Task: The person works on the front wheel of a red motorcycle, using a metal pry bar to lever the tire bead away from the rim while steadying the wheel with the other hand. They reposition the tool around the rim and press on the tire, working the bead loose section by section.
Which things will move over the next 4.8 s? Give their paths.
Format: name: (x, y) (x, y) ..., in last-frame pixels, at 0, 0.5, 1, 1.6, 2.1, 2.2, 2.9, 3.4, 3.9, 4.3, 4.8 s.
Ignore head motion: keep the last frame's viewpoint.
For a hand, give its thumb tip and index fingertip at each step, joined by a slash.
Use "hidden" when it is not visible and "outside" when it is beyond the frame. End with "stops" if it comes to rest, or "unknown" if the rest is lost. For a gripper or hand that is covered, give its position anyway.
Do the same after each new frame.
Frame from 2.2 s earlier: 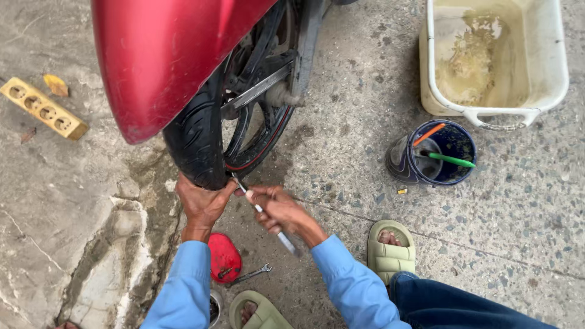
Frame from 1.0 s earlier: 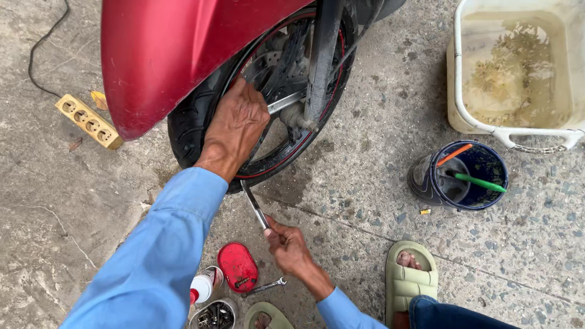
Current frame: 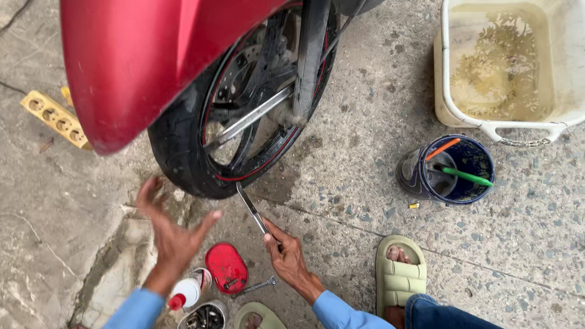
shiny metal tire lever: (259, 219) (237, 230) (214, 229) (214, 230) (312, 196) (299, 201) (252, 230) (234, 236) (228, 237) (223, 234) (244, 246)
left hand: (224, 207)/(163, 171) (225, 193)/(213, 184) (216, 179)/(195, 161) (219, 179)/(199, 160) (216, 173)/(190, 144) (210, 169)/(180, 131) (236, 195)/(203, 158) (232, 189)/(207, 167) (227, 192)/(205, 174) stops
right hand: (263, 236)/(262, 219) (242, 248)/(243, 230) (209, 247)/(216, 226) (212, 239)/(216, 219) (305, 225)/(311, 197) (294, 225)/(303, 198) (255, 245)/(255, 223) (237, 246)/(236, 227) (228, 245)/(231, 225) (220, 243)/(224, 224) (240, 233)/(237, 217)

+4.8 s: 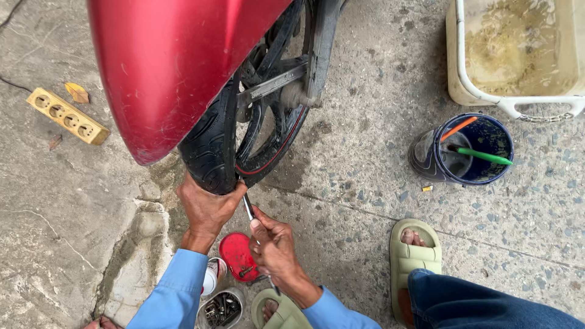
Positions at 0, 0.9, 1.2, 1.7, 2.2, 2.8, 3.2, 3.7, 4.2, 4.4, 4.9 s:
shiny metal tire lever: (258, 234) (250, 240) (265, 239) (269, 227) (254, 224) (279, 218) (271, 227) (266, 219) (284, 211) (291, 199) (297, 174)
flat steel tire lever: (274, 83) (274, 83) (274, 83) (274, 83) (274, 83) (274, 83) (274, 83) (295, 67) (281, 77) (276, 75) (270, 66)
black motorcycle wheel with red rim stripe: (256, 96) (254, 96) (258, 95) (258, 94) (255, 96) (256, 96) (257, 90) (261, 79) (260, 86) (258, 85) (258, 81)
left hand: (242, 180)/(218, 164) (240, 176)/(208, 157) (248, 177)/(213, 151) (251, 177)/(217, 153) (245, 176)/(216, 160) (247, 175)/(213, 149) (248, 174)/(209, 151) (275, 92)/(273, 75) (242, 71)/(234, 66) (243, 92)/(234, 84) (242, 95)/(230, 91)
right hand: (253, 222)/(249, 206) (246, 216)/(239, 202) (263, 233)/(266, 209) (274, 242)/(273, 222) (253, 235)/(257, 216) (283, 223)/(277, 209) (273, 247)/(277, 220) (293, 233)/(284, 234) (343, 206)/(322, 207) (360, 180)/(336, 181) (379, 123)/(375, 108)

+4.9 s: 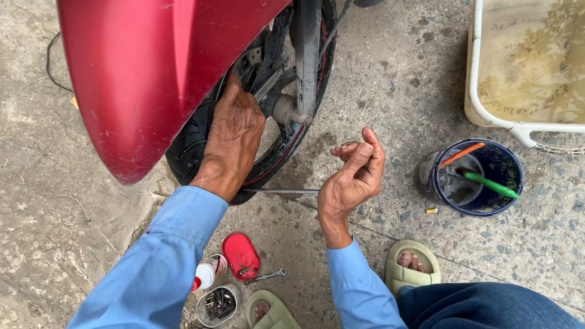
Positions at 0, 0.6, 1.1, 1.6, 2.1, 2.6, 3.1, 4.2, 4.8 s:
shiny metal tire lever: (283, 191) (282, 157) (268, 161) (266, 167) (255, 172) (249, 171) (294, 169) (521, 187) (513, 185)
black motorcycle wheel with red rim stripe: (254, 101) (258, 98) (259, 96) (257, 95) (254, 92) (257, 90) (242, 92) (270, 89) (270, 89)
left hand: (238, 114)/(229, 109) (226, 121)/(227, 109) (233, 111)/(227, 104) (232, 100)/(229, 87) (237, 92)/(230, 86) (231, 86)/(230, 71) (207, 46)/(201, 59) (250, 178)/(229, 152) (239, 173)/(200, 139)
right hand: (366, 148)/(367, 131) (364, 92)/(361, 80) (288, 117)/(291, 116) (252, 162)/(279, 149) (243, 167)/(268, 167) (242, 164)/(264, 164) (298, 166)/(297, 179) (529, 196)/(543, 193) (519, 208)/(531, 201)

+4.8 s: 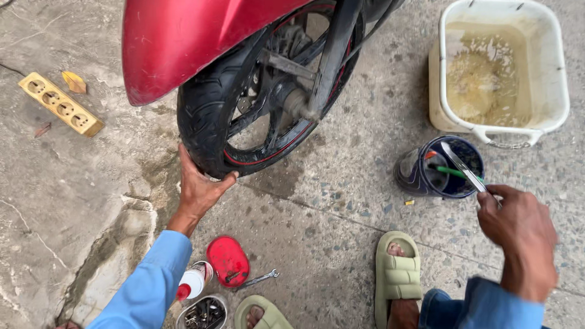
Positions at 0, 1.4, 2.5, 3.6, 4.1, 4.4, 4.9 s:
shiny metal tire lever: (473, 178) (212, 224) (246, 219) (227, 214) (222, 211) (243, 222) (250, 222)
left hand: (236, 171)/(193, 134) (229, 173)/(214, 157) (235, 179)/(227, 167) (230, 175)/(218, 166) (229, 175)/(215, 161) (232, 176)/(219, 162) (238, 173)/(224, 154)
right hand: (481, 196)/(486, 191) (208, 234)/(215, 219) (247, 227)/(242, 217) (225, 219)/(221, 208) (216, 209)/(214, 196) (239, 209)/(230, 202) (258, 240)/(263, 222)

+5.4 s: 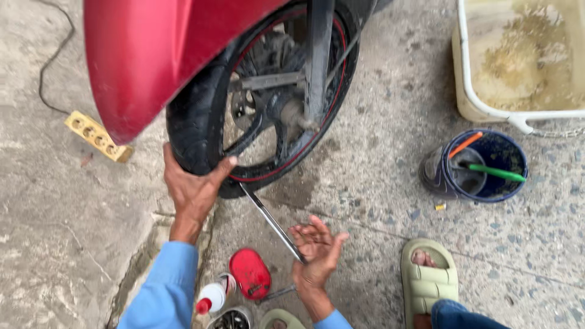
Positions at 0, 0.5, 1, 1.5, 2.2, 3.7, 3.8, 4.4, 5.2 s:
shiny metal tire lever: (272, 223) (288, 184) (275, 170) (282, 190) (257, 226) (223, 234) (231, 231) (273, 220) (288, 181)
left hand: (232, 157)/(192, 137) (239, 167)/(200, 148) (235, 159)/(191, 147) (235, 143)/(183, 129) (231, 176)/(198, 145) (231, 183)/(218, 169) (231, 183)/(219, 167) (242, 195)/(231, 175) (244, 194)/(228, 172)
right hand: (350, 236)/(312, 220) (410, 165)/(369, 140) (305, 128)/(302, 121) (273, 191)/(274, 193) (262, 237)/(261, 224) (216, 235)/(214, 224) (229, 234)/(225, 223) (285, 251)/(282, 239) (399, 151)/(366, 131)

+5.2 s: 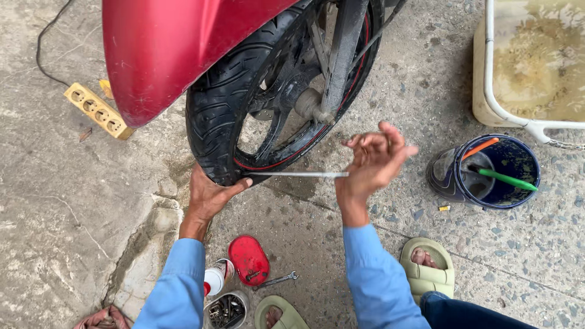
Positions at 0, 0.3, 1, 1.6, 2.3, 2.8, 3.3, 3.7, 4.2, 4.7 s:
shiny metal tire lever: (297, 174) (291, 150) (278, 183) (270, 215) (258, 212) (250, 210) (287, 195) (300, 187) (289, 159) (282, 166)
black motorcycle wheel with red rim stripe: (285, 90) (284, 89) (284, 90) (281, 87) (272, 89) (288, 86) stops
left hand: (250, 183)/(235, 159) (255, 183)/(230, 154) (252, 175)/(224, 149) (242, 170)/(214, 140) (265, 127)/(243, 109) (243, 162)/(223, 141) (247, 167)/(225, 136) (257, 168)/(222, 134) (261, 170)/(221, 138) (258, 168)/(222, 140)
right hand: (414, 152)/(382, 128) (389, 91)/(361, 94) (281, 190)/(285, 184) (277, 224)/(274, 214) unknown

